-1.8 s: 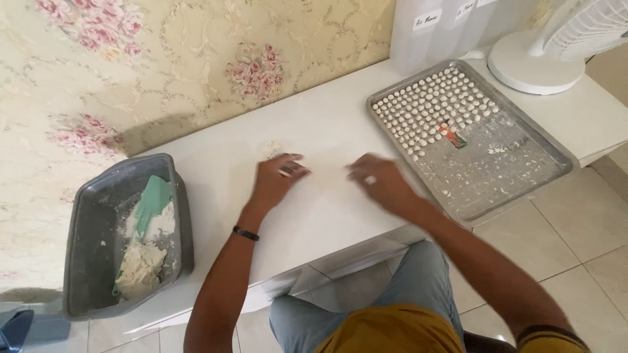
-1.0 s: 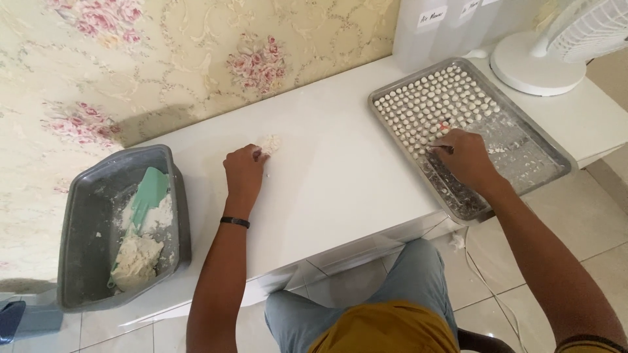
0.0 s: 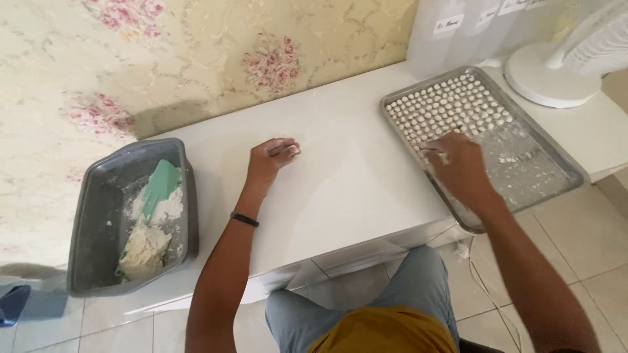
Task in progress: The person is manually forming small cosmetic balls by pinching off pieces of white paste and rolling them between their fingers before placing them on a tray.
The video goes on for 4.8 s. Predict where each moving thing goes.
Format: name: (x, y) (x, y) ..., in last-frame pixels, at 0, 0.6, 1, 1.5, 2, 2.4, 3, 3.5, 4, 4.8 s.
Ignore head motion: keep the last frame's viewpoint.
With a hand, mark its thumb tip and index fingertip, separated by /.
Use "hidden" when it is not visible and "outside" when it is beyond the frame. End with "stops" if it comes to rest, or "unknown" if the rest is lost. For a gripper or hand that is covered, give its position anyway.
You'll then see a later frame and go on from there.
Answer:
small white paste ball: (293, 149) (298, 157) (293, 162) (299, 152) (297, 159) (302, 155) (297, 169) (300, 163) (303, 168) (302, 157)
left hand: (297, 149)/(293, 139) (297, 159)/(299, 144) (294, 161)/(297, 144) (296, 157)/(296, 144) (296, 163)/(299, 150) (301, 161)/(300, 144) (295, 174)/(297, 158) (300, 162)/(302, 150) (303, 170)/(306, 165) (300, 156)/(305, 155)
right hand: (429, 154)/(424, 145) (302, 160)/(300, 154) (298, 165)/(296, 159) (303, 158)/(304, 154) (299, 162)/(301, 159) (306, 160)/(304, 156) (297, 177)/(299, 170) (301, 165)/(303, 161) (305, 172)/(310, 166) (304, 160)/(304, 152)

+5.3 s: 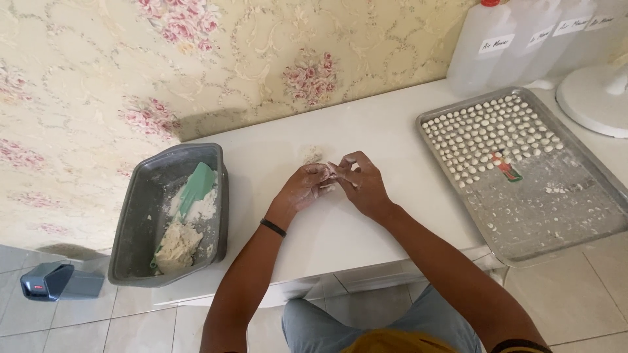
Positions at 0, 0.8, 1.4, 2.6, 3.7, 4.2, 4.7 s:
small white paste ball: (332, 172) (331, 175) (335, 173) (487, 170) (484, 169) (485, 175) (485, 175)
left hand: (330, 172)/(332, 174) (333, 176)/(335, 175) (335, 172)/(341, 176) (310, 164)/(308, 159) (305, 166)/(305, 162) (303, 165)/(302, 161) (313, 157)/(310, 150)
right hand: (338, 176)/(332, 174) (338, 180)/(336, 173) (341, 176)/(342, 172) (495, 173)/(495, 167) (492, 173)/(488, 168) (393, 168)/(393, 165) (318, 164)/(317, 153)

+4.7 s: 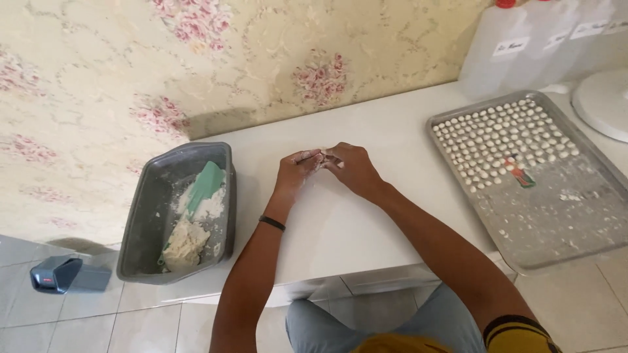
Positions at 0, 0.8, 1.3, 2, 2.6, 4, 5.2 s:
small white paste ball: (322, 157) (321, 166) (315, 168) (292, 166) (312, 166) (317, 175) (321, 177)
left hand: (321, 158)/(319, 151) (319, 170)/(321, 160) (314, 173)/(315, 160) (298, 160)/(293, 152) (303, 168)/(302, 165) (318, 178)/(319, 172) (322, 184)/(325, 171)
right hand: (326, 166)/(325, 154) (324, 170)/(322, 165) (318, 173)/(317, 167) (315, 185)/(315, 184) (322, 169)/(321, 167) (320, 182)/(320, 177) (323, 185)/(323, 178)

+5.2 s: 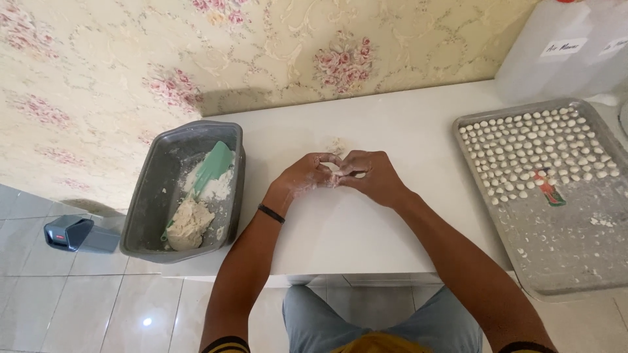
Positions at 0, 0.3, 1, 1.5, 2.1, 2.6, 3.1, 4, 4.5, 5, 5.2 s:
small white paste ball: (336, 173) (344, 153) (344, 154) (344, 159) (343, 158) (343, 156) (341, 159) (340, 160) (346, 160) (364, 185) (435, 200)
left hand: (336, 180)/(340, 166) (338, 153)/(342, 142) (337, 153)/(342, 143) (341, 161)/(342, 151) (341, 164)/(341, 146) (341, 155)/(345, 144) (339, 159)/(341, 149) (339, 154)/(343, 146) (348, 166)/(349, 146) (365, 188)/(375, 169) (348, 164)/(344, 151)
right hand: (337, 182)/(338, 175) (348, 156)/(347, 153) (348, 157)/(348, 155) (349, 163)/(346, 160) (347, 162)/(346, 158) (349, 159)/(349, 155) (345, 162)/(343, 158) (346, 164)/(347, 158) (347, 170)/(351, 164) (370, 193)/(371, 188) (437, 207)/(436, 198)

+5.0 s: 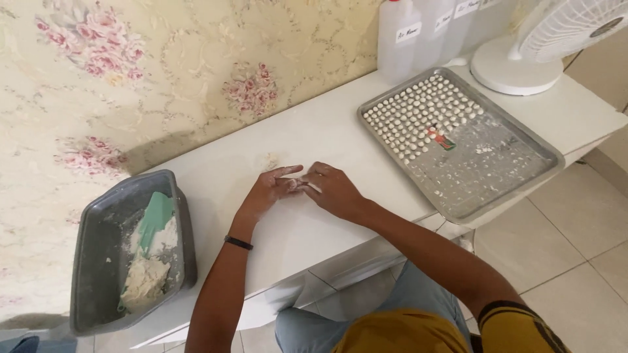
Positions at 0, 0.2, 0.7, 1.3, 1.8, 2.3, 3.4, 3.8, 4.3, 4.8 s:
small white paste ball: (298, 182) (355, 173) (433, 143) (433, 144) (435, 141) (430, 144) stops
small white paste ball: hidden hidden hidden hidden hidden hidden (273, 165) (281, 157) (284, 151) (285, 150)
left hand: (298, 184)/(303, 166) (279, 169)/(273, 160) (266, 168)/(258, 164) (262, 170)/(260, 167) (261, 169)/(258, 163) (267, 163)/(262, 156) (269, 166)/(269, 161) (263, 164)/(268, 162) (256, 160)/(260, 161) (256, 159)/(259, 157)
right hand: (304, 186)/(303, 182) (358, 177)/(355, 170) (439, 143)/(437, 135) (445, 144)/(440, 138) (444, 143)/(442, 139) (439, 141)/(434, 138) (278, 167)/(274, 162) (283, 156)/(281, 156) (282, 152)/(286, 152) (285, 149)/(286, 146)

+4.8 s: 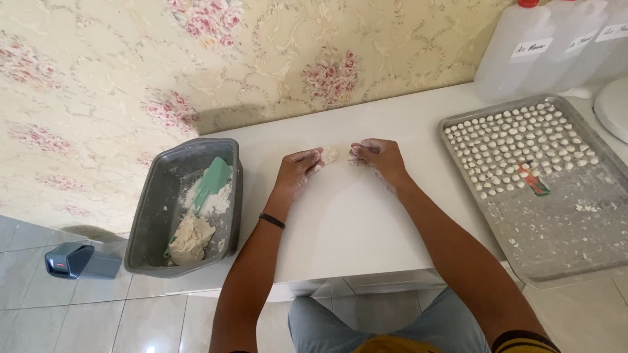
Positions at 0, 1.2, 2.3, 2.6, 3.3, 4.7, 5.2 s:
small white paste ball: (352, 150) (352, 148) (356, 149) (354, 151) (358, 141) (528, 175) (531, 182)
left hand: (320, 152)/(322, 150) (323, 156)/(324, 145) (330, 161)/(331, 157) (328, 163)/(326, 157) (320, 152)/(322, 150) (329, 157)/(329, 151) (329, 159)/(327, 155)
right hand: (353, 149)/(354, 145) (352, 148)/(353, 146) (356, 150)/(361, 146) (352, 152)/(357, 148) (363, 138)/(357, 140) (528, 186)/(532, 167) (540, 181)/(542, 175)

